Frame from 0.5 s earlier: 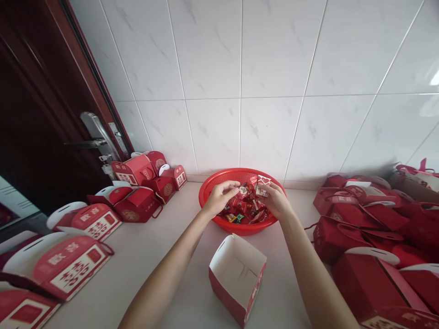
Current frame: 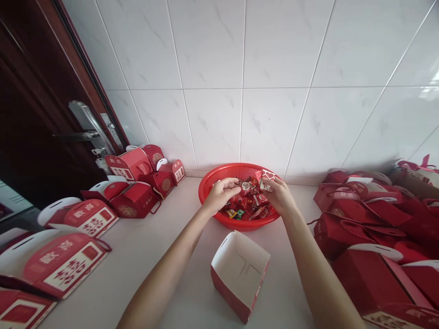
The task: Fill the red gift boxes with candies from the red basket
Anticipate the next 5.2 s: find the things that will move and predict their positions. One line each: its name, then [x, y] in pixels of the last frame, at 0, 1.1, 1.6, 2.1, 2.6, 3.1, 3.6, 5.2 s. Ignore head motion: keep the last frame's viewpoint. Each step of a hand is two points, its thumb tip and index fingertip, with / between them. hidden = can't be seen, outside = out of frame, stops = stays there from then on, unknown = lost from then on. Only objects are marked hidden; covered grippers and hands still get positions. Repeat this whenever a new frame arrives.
dark red wrapped candy: [246, 186] [243, 268] [249, 278] [243, 291] [243, 291] [243, 291] [243, 291] hidden
small orange-red candy: [259, 175] [260, 176] [258, 177] [258, 177] [248, 183] [248, 229] [245, 267] hidden
left hand: [242, 189]/[240, 182] [237, 255]/[240, 279] [247, 264]/[250, 286] [256, 258]/[257, 276] [242, 195]/[241, 191] [242, 230]/[249, 230] [236, 252]/[231, 272] unknown
right hand: [261, 177]/[262, 178] [263, 179]/[265, 178] [261, 180]/[264, 181] [261, 181]/[264, 181] [254, 184]/[253, 183] [267, 186]/[266, 183] [265, 189]/[270, 190] [259, 185]/[260, 187]

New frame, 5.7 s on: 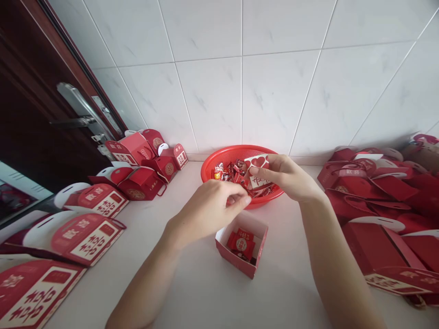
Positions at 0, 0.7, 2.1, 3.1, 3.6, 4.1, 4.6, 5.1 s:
small red gift box: [242, 244] [242, 244] [241, 252] [244, 243] [245, 248] stops
red and white heart-pattern candy packet: [258, 170] [236, 243] [236, 243] [236, 243] hidden hidden hidden hidden
right hand: [249, 168]/[248, 177] [236, 171]/[237, 183] [262, 212]/[260, 224] [267, 232]/[267, 221] [269, 229]/[269, 217] [270, 230]/[267, 217] [267, 232]/[268, 210] [267, 233]/[262, 215]

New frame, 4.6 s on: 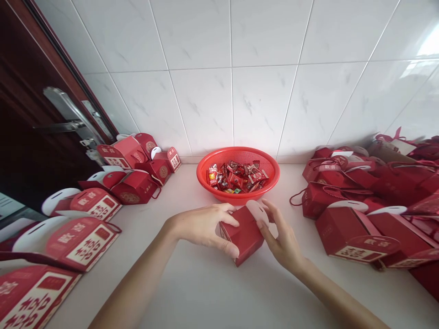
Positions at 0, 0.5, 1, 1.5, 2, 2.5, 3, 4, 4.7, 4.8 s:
small red gift box: [244, 233] [243, 233] [243, 234] [243, 235] [246, 236] [250, 238] [251, 234] [253, 235] [262, 223] [263, 223]
left hand: [241, 257]/[239, 226] [239, 246]/[241, 227] [238, 234]/[239, 228] [241, 233]/[233, 222] [251, 231]/[240, 226] [248, 223]/[239, 230] [248, 223]/[238, 235] [252, 231]/[255, 228] [264, 221]/[266, 207] [264, 218]/[267, 206]
right hand: [260, 220]/[260, 202] [260, 221]/[255, 206] [261, 225]/[256, 215] [252, 236]/[244, 224] [256, 230]/[248, 224] [255, 237]/[250, 224] [254, 238]/[250, 226] [245, 250]/[249, 219] [257, 228]/[261, 206] [259, 225]/[262, 205]

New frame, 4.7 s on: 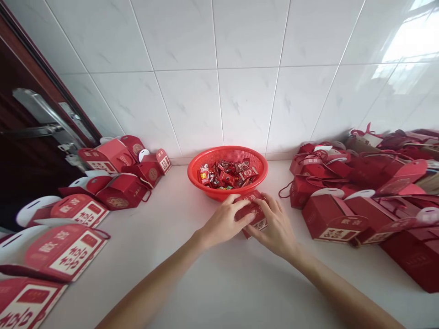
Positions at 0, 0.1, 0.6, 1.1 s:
small red gift box: [252, 215] [253, 215] [258, 211] [263, 213]
left hand: [254, 213]/[256, 200] [254, 211]/[256, 199] [250, 217]/[250, 197] [252, 222]/[246, 195]
right hand: [248, 221]/[251, 200] [250, 218]/[252, 199] [255, 213]/[260, 202] [261, 209]/[266, 204]

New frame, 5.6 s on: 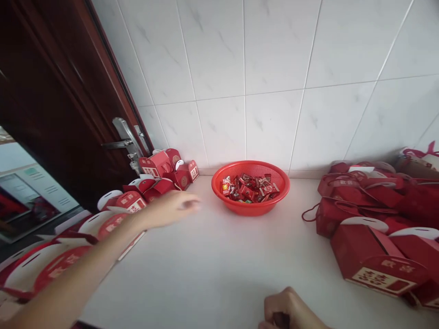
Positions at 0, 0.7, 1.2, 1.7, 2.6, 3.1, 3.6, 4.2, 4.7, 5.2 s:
red gift box with cord handle: [113, 233] [198, 234] [253, 235] [258, 242] [253, 250] [250, 252] stops
red snack packet with white lettering: hidden hidden hidden hidden [269, 187] [269, 187] [269, 187] [269, 187] [269, 187] [273, 178]
right hand: outside [255, 311]/[274, 312] [276, 238]/[284, 260] [284, 233]/[277, 254] [274, 240]/[285, 270] [272, 252]/[280, 279] [270, 253]/[278, 280] [271, 253]/[278, 280] [272, 253]/[278, 276] unknown

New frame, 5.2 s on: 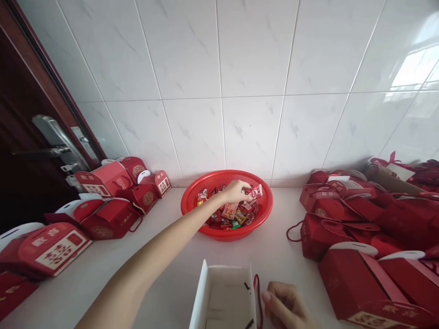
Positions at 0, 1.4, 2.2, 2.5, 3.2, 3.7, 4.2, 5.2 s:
red snack packet with white lettering: [255, 193] [289, 287] [294, 277] [299, 272] [309, 274] [319, 271] [304, 274] [301, 278]
red candy with white double-happiness label: hidden hidden [256, 201] [269, 225] [286, 246] [283, 259] [281, 267] [287, 282]
left hand: [251, 201]/[252, 196] [249, 210]/[249, 205] [263, 207]/[261, 204] [272, 222]/[273, 220] [283, 243]/[279, 241] [267, 259]/[275, 260] [271, 269]/[274, 265] [248, 220]/[256, 210]

